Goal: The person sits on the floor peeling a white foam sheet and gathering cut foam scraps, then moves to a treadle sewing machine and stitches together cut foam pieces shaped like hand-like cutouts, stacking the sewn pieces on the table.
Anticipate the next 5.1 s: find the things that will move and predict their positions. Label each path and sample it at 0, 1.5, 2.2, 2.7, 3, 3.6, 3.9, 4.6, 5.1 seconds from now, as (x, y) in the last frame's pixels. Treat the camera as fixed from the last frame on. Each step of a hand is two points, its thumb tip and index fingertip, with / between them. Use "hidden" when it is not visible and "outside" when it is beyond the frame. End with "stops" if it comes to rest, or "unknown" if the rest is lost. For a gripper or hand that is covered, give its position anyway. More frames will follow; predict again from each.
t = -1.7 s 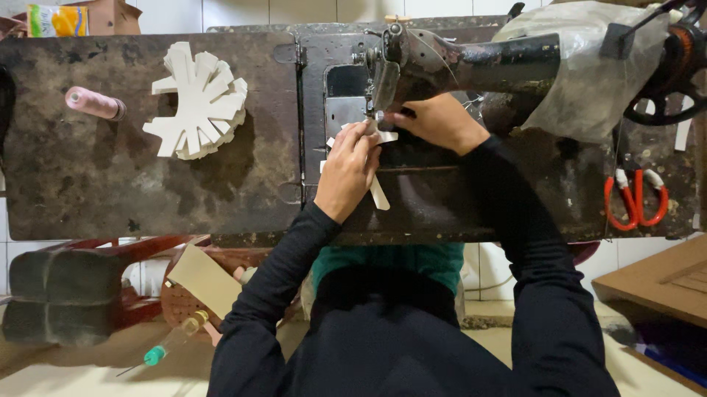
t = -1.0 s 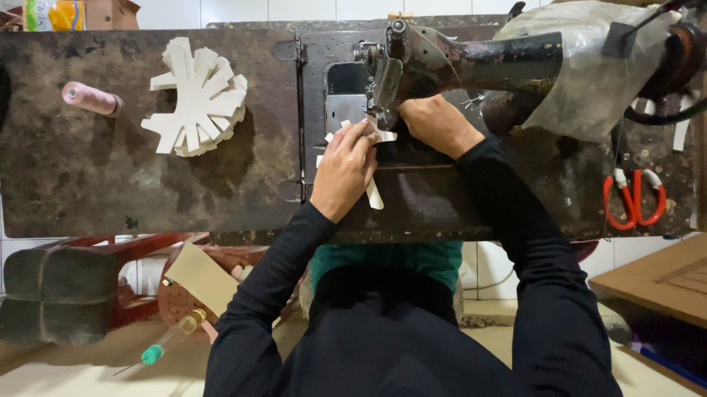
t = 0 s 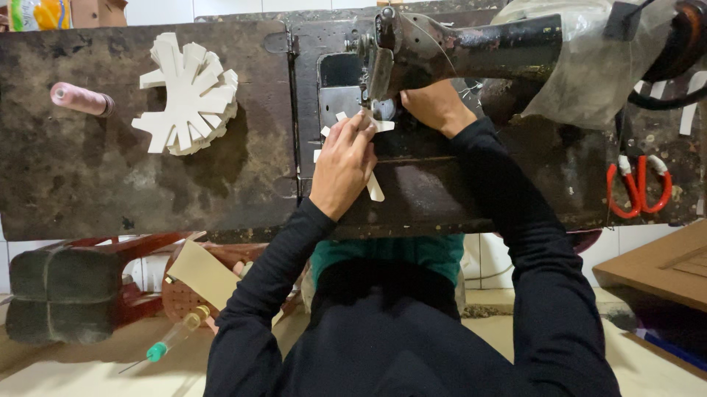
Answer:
white fan-shaped foam cutout: (351, 146) (339, 128) (334, 94) (334, 82) (333, 77) (331, 80) (322, 99) (337, 132) (366, 147)
left hand: (370, 149)/(371, 127) (361, 140)/(366, 117) (366, 121)/(355, 98) (363, 118)/(361, 91) (359, 114)/(358, 98) (357, 115)/(354, 98) (358, 121)/(350, 94) (352, 130)/(345, 115) (377, 158)/(357, 129)
right hand: (393, 85)/(393, 80) (418, 82)/(416, 82) (403, 85)/(396, 81) (396, 101)/(391, 91) (398, 96)/(397, 98) (397, 103)/(394, 92) (405, 87)/(399, 90) (404, 92)/(397, 91) (412, 85)/(407, 75)

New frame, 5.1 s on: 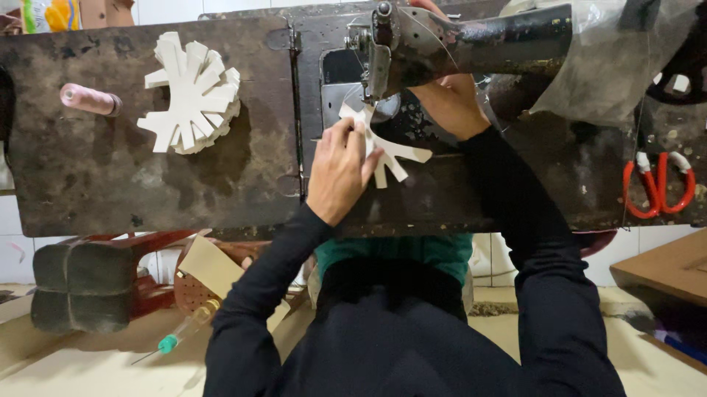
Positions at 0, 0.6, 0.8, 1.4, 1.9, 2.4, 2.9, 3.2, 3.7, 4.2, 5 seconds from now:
white fan-shaped foam cutout: (370, 143) (377, 139) (377, 138) (376, 132) (368, 126) (364, 119) (358, 116) (355, 111) (351, 94) (346, 82) (319, 116)
left hand: (381, 154)/(361, 125) (405, 167)/(376, 133) (397, 167)/(377, 134) (388, 160)/(376, 129) (372, 155)/(370, 125) (356, 141)/(351, 111) (382, 137)/(350, 101) (382, 141)/(350, 94) (371, 130)/(360, 85) (366, 117)/(361, 87) (365, 139)/(349, 110)
right hand: (418, 79)/(413, 69) (395, 128)/(380, 112) (393, 128)/(380, 112) (395, 127)/(384, 113) (395, 125)/(385, 110) (396, 126)/(384, 111) (394, 126)/(382, 110) (394, 126)/(382, 111) (394, 126)/(384, 112) (396, 126)/(385, 112) (407, 74)/(407, 68)

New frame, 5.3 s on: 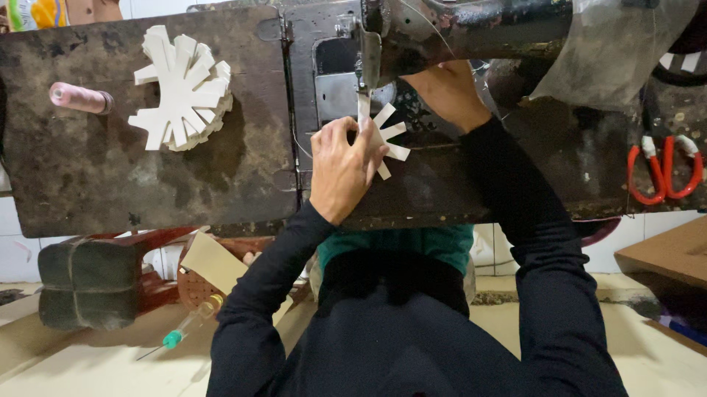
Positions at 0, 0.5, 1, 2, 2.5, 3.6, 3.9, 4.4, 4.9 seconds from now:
white fan-shaped foam cutout: (366, 139) (372, 131) (371, 124) (346, 82) (351, 78) (354, 120) (368, 128) (369, 120) (367, 111)
left hand: (385, 151)/(370, 120) (384, 153)/(394, 124) (400, 150)/(398, 118) (345, 125)/(340, 92) (366, 111)/(355, 75) (390, 160)/(359, 119) (399, 156)/(378, 121) (394, 155)/(396, 126) (407, 151)/(392, 117)
right hand: (401, 67)/(396, 57) (399, 73)/(396, 62) (407, 69)/(395, 61) (399, 81)/(392, 75) (395, 82)/(393, 75) (397, 85)/(394, 81) (397, 81)/(391, 73) (400, 72)/(396, 73) (401, 70)/(393, 65)

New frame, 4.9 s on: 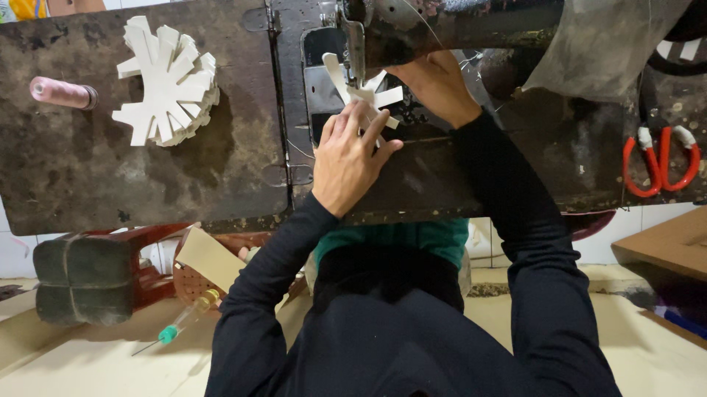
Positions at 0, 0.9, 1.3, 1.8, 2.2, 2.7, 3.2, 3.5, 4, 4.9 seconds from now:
white fan-shaped foam cutout: (357, 104) (336, 71) (337, 66) (336, 57) (322, 90) (354, 122) (355, 112) (353, 105) (341, 87) (334, 64)
left hand: (399, 144)/(383, 109) (333, 100)/(336, 66) (356, 101)/(347, 61) (351, 94)/(352, 63) (362, 132)/(333, 92) (389, 150)/(367, 113) (384, 145)/(380, 120) (392, 144)/(377, 114) (351, 132)/(343, 113) (351, 97)/(346, 63)

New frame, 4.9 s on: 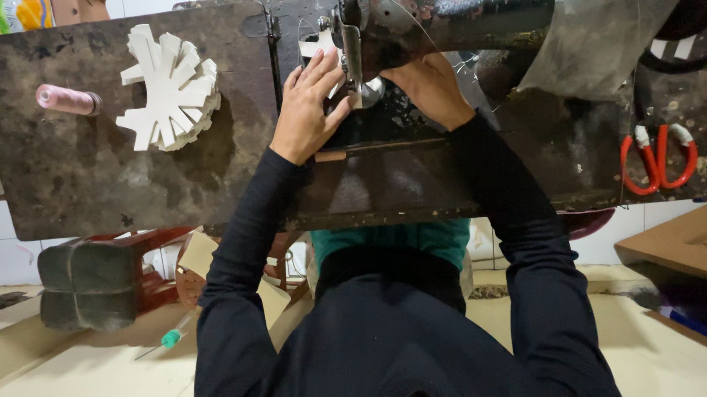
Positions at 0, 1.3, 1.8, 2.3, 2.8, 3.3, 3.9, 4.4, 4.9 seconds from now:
white fan-shaped foam cutout: (333, 68) (356, 125) (356, 118) (351, 107) (340, 88) (337, 85) (336, 79) (332, 70) (332, 115)
left hand: (350, 101)/(344, 67) (380, 139)/(365, 110) (390, 145)/(384, 121) (399, 141)/(378, 115) (344, 129)/(338, 109) (338, 107)/(338, 70) (355, 105)/(347, 68) (351, 98)/(351, 68) (379, 151)/(343, 112)
right hand: (391, 64)/(380, 61) (388, 72)/(385, 62) (389, 68)/(382, 67) (405, 53)/(385, 46) (395, 63)/(382, 57) (395, 62)/(378, 55) (405, 55)/(382, 43) (381, 74)/(377, 63) (409, 56)/(392, 57)

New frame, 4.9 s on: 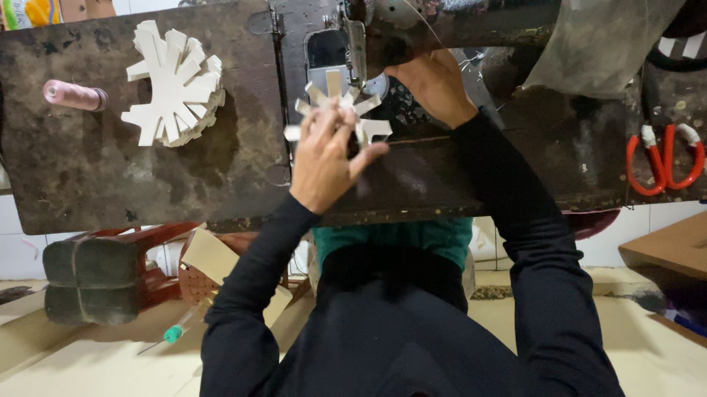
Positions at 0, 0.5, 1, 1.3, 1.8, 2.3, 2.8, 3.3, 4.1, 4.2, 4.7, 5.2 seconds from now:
white fan-shaped foam cutout: (336, 112) (361, 113) (364, 110) (362, 106) (356, 97) (346, 88) (342, 85) (345, 81) (341, 84) (340, 83) (334, 78) (341, 113)
left hand: (382, 149)/(347, 110) (390, 151)/(374, 123) (363, 140)/(368, 122) (356, 137)/(364, 118) (349, 131)/(356, 113) (326, 98)/(326, 89) (350, 100)/(328, 76) (375, 104)/(339, 63) (354, 107)/(354, 67) (354, 105)/(355, 64) (356, 95)/(352, 68) (398, 162)/(352, 117)
right hand: (413, 54)/(396, 55) (394, 68)/(389, 58) (388, 73)/(387, 64) (384, 72)/(387, 61) (391, 66)/(383, 59) (400, 57)/(387, 48) (399, 55)/(383, 47) (411, 48)/(388, 35) (406, 45)/(382, 36) (410, 47)/(385, 33) (398, 49)/(381, 46) (418, 51)/(395, 40)

